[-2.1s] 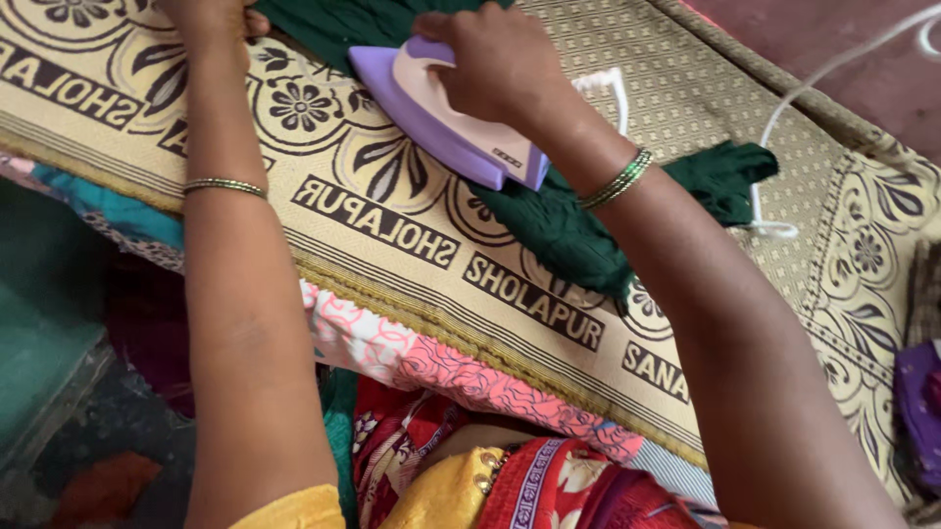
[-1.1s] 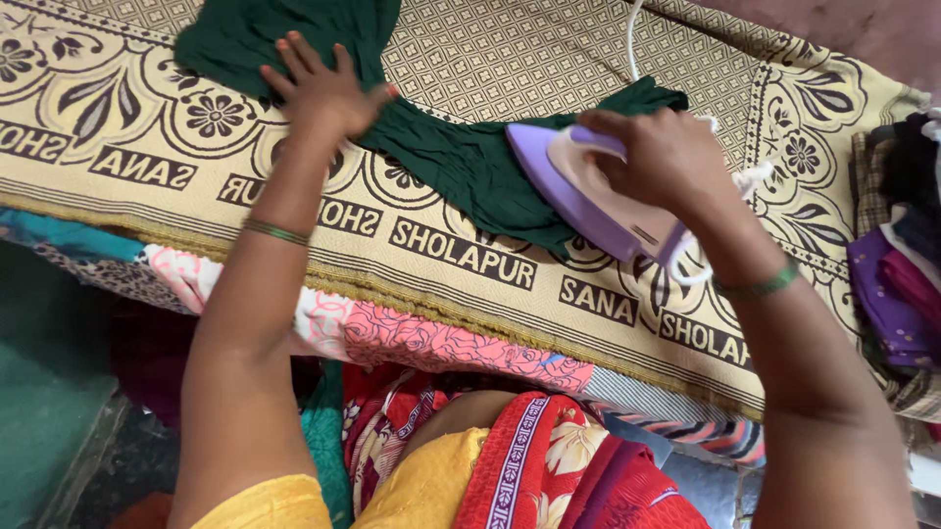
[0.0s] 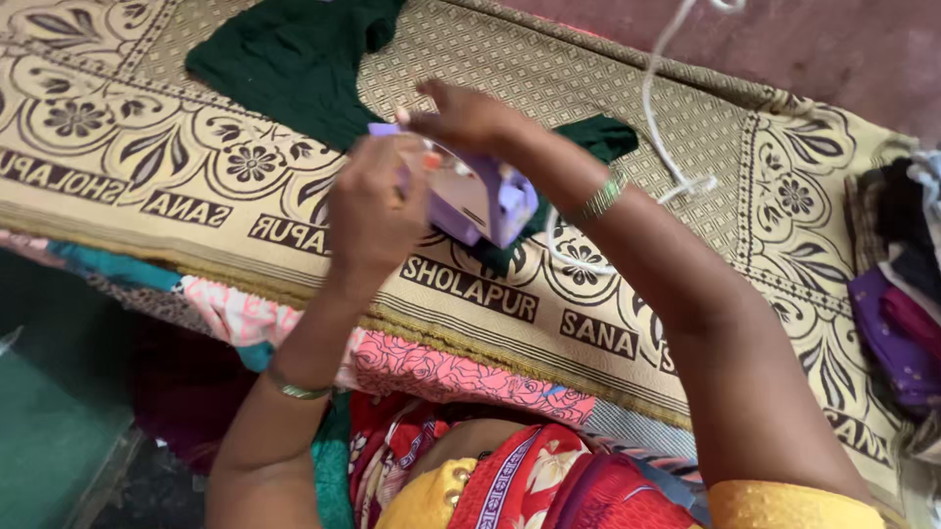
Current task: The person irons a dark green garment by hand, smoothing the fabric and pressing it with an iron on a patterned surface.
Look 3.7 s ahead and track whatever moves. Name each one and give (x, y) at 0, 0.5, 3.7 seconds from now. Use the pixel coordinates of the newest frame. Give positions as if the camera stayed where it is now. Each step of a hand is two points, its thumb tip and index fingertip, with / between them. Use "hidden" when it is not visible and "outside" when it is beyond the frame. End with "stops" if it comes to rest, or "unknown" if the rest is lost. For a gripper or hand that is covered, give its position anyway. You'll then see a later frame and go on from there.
purple and white iron: (459, 184) (442, 161) (372, 108)
left hand: (425, 164)/(415, 148) (469, 107)/(419, 87) (377, 41)/(363, 49)
right hand: (395, 121)/(415, 76) (609, 131)/(614, 108) (681, 181)/(655, 161)

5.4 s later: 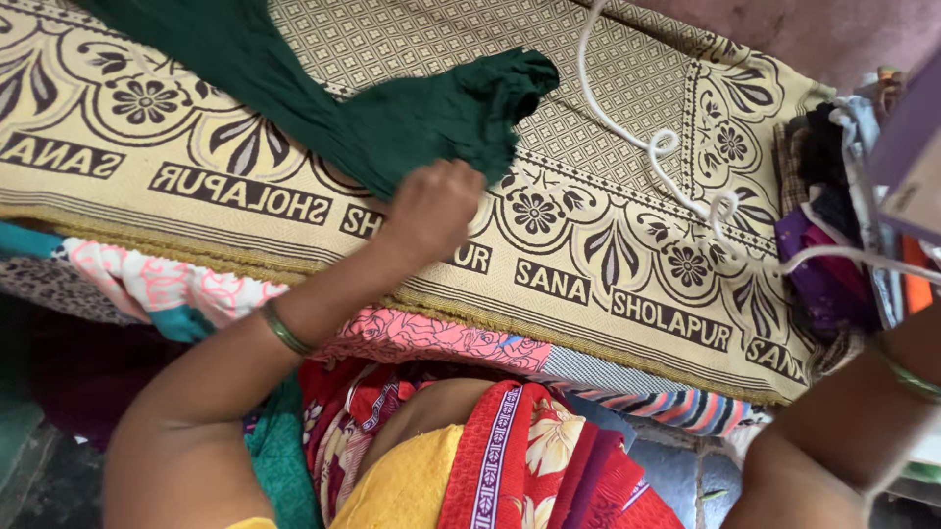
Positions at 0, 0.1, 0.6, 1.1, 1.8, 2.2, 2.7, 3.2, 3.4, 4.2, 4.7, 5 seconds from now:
purple and white iron: hidden (867, 147) (528, 218) (448, 132) (457, 172) (438, 162) (557, 221) (561, 218) (563, 217) (554, 161) (538, 147) (546, 192)
dark green garment: (360, 135) (393, 167) (352, 169) (302, 159) (293, 172) (284, 165) (327, 179) (321, 155) (360, 162) (378, 174) (377, 154) (369, 150)
left hand: (460, 208)/(464, 199) (518, 241)/(518, 228) (302, 125)/(263, 68) (191, 141)/(134, 90) (135, 145)/(56, 96) (123, 147)/(57, 97) (130, 144)/(59, 96) (211, 124)/(201, 104) (379, 88)/(361, 76) (426, 62)/(421, 47) (431, 66)/(417, 58) (421, 60)/(407, 51)

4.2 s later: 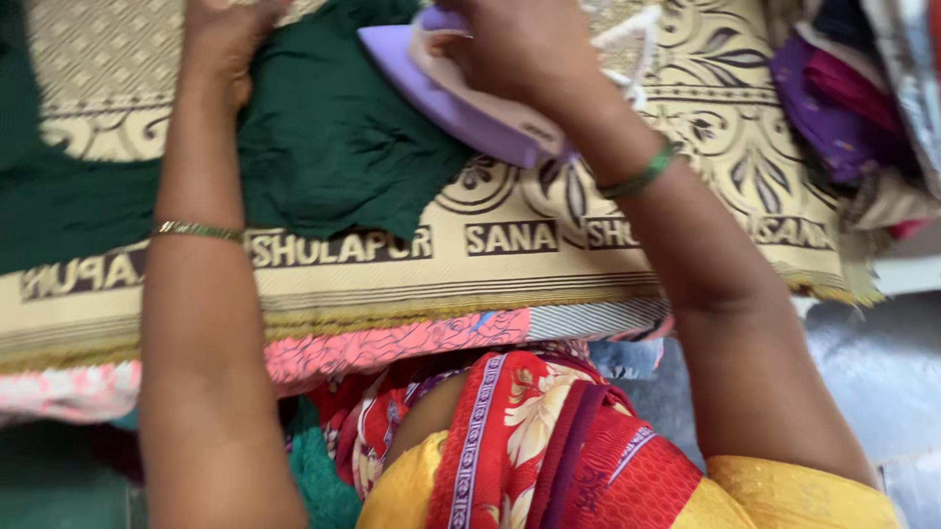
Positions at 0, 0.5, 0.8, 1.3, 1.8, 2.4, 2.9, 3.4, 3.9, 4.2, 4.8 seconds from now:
purple and white iron: (463, 91) (438, 79) (465, 136) (446, 75) (430, 99) (311, 74) (395, 129) (279, 110) (447, 158) (355, 139) (402, 99)
dark green garment: (287, 169) (275, 147) (262, 147) (238, 144) (180, 123) (174, 131) (188, 134) (169, 126) (188, 127) (177, 117) (181, 141)
left hand: (277, 10)/outside (286, 13)/(263, 9) (268, 10)/(243, 6) (252, 62)/(212, 53) (156, 77)/(138, 81) (164, 72)/(127, 81) (170, 98)/(143, 100) (129, 65)/(115, 68) (148, 90)/(121, 89) (133, 70)/(114, 71) (201, 197)/(127, 107)
right hand: (443, 54)/(439, 13) (413, 36)/outside (462, 123)/(432, 76) (415, 32)/outside (407, 70)/(393, 19) (274, 41)/outside (368, 124)/(337, 66) (239, 84)/(220, 34) (428, 151)/(395, 100) (329, 111)/(314, 67) (363, 61)/(360, 15)

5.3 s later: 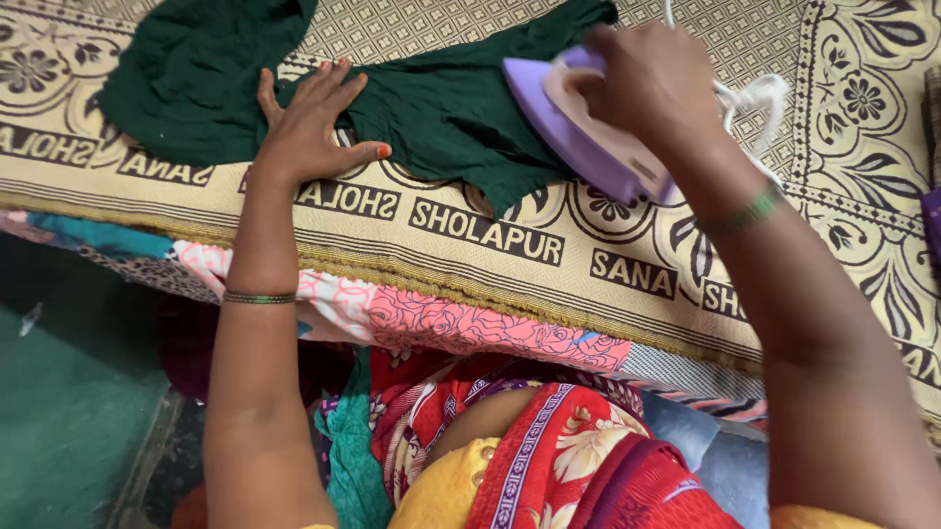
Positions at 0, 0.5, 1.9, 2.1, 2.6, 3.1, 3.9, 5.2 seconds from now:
purple and white iron: (588, 129) (639, 154) (582, 143) (564, 103) (619, 186) (645, 168) (695, 149) (655, 142)
dark green garment: (385, 110) (373, 104) (419, 125) (417, 122) (409, 116) (327, 108) (383, 127) (474, 95)
left hand: (386, 153)/(359, 78) (514, 118)/(501, 63) (422, 87)/(416, 46) (417, 81)/(412, 40) (455, 50)/(420, 50) outside (571, 84)/(572, 76) (499, 158)/(458, 44)
right hand: (573, 89)/(589, 53) (623, 108)/(654, 85) (581, 134)/(568, 87) (559, 75)/(561, 28) (613, 180)/(612, 134) (629, 143)/(655, 107) (696, 119)/(705, 54) (662, 110)/(656, 54)

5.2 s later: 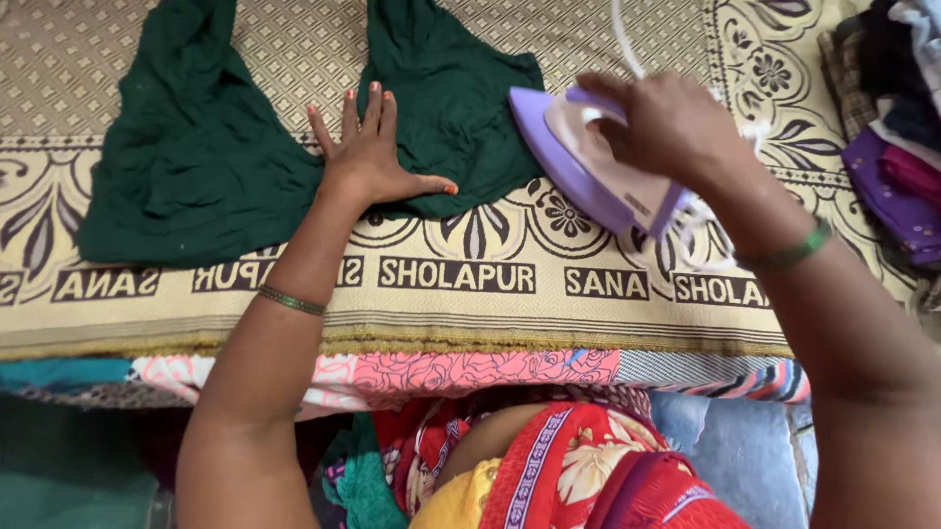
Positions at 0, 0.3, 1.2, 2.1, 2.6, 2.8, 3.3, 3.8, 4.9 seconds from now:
purple and white iron: (595, 159) (579, 152) (574, 158) (568, 141) (474, 61) (493, 101) (511, 117) (537, 136) (529, 145)
dark green garment: (412, 140) (419, 141) (405, 146) (397, 161) (398, 171) (395, 170) (376, 193) (368, 180) (363, 182)
left hand: (450, 196)/(385, 92) (451, 197)/(383, 93) (439, 212)/(372, 101) (430, 203)/(348, 105) (385, 149)/(359, 132) (369, 140)/(358, 132) (356, 119)/(345, 120) (367, 116)/(357, 132) (345, 148)/(325, 168)
right hand: (595, 128)/(578, 78) (583, 114)/(580, 75) (575, 143)/(554, 95) (571, 131)/(539, 97) (466, 24)/outside (489, 80)/(466, 50) (517, 98)/(495, 70) (541, 117)/(516, 83) (540, 129)/(516, 98)

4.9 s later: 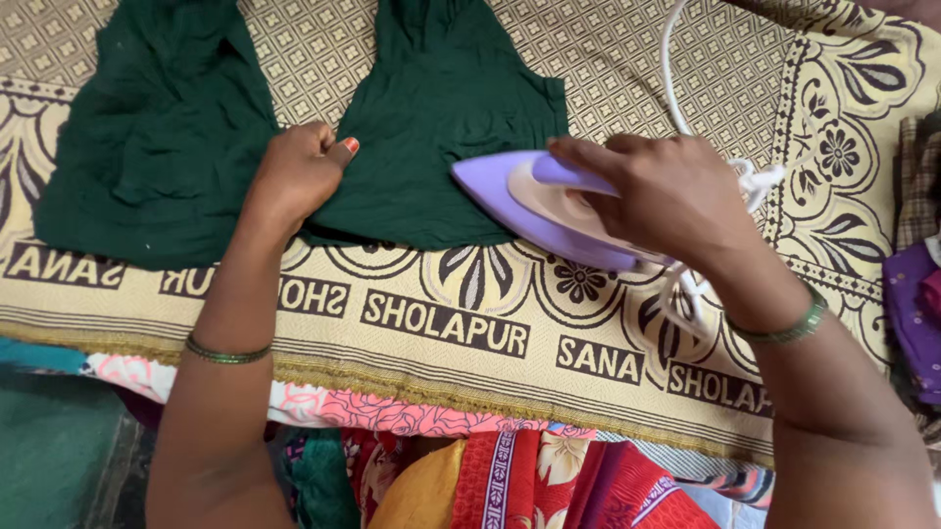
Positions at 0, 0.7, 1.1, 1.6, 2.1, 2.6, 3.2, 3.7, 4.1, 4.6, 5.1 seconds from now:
purple and white iron: (556, 206) (548, 184) (503, 205) (539, 220) (469, 231) (508, 245) (461, 202) (451, 166) (434, 179) (429, 179) (493, 227)
dark green garment: (368, 188) (359, 182) (354, 184) (373, 199) (334, 209) (307, 222) (347, 216) (347, 192) (340, 192) (342, 187) (345, 178)
left hand: (353, 148)/(328, 167) (343, 143)/(325, 167) (340, 125)/(321, 143) (340, 212)/(318, 191) (304, 223)/(271, 193) (278, 263)/(218, 163) (379, 73)/(349, 62) (359, 28)/(354, 31) (367, 34)/(353, 38) (370, 32)/(358, 40) (352, 28)/(349, 40)
right hand: (572, 191)/(554, 150) (554, 171)/(532, 125) (515, 201)/(493, 156) (554, 219)/(530, 170) (494, 240)/(470, 186) (511, 249)/(504, 190) (455, 195)/(448, 145) (431, 145)/(435, 93) (415, 154)/(412, 106) (407, 151)/(406, 104) (490, 213)/(485, 160)

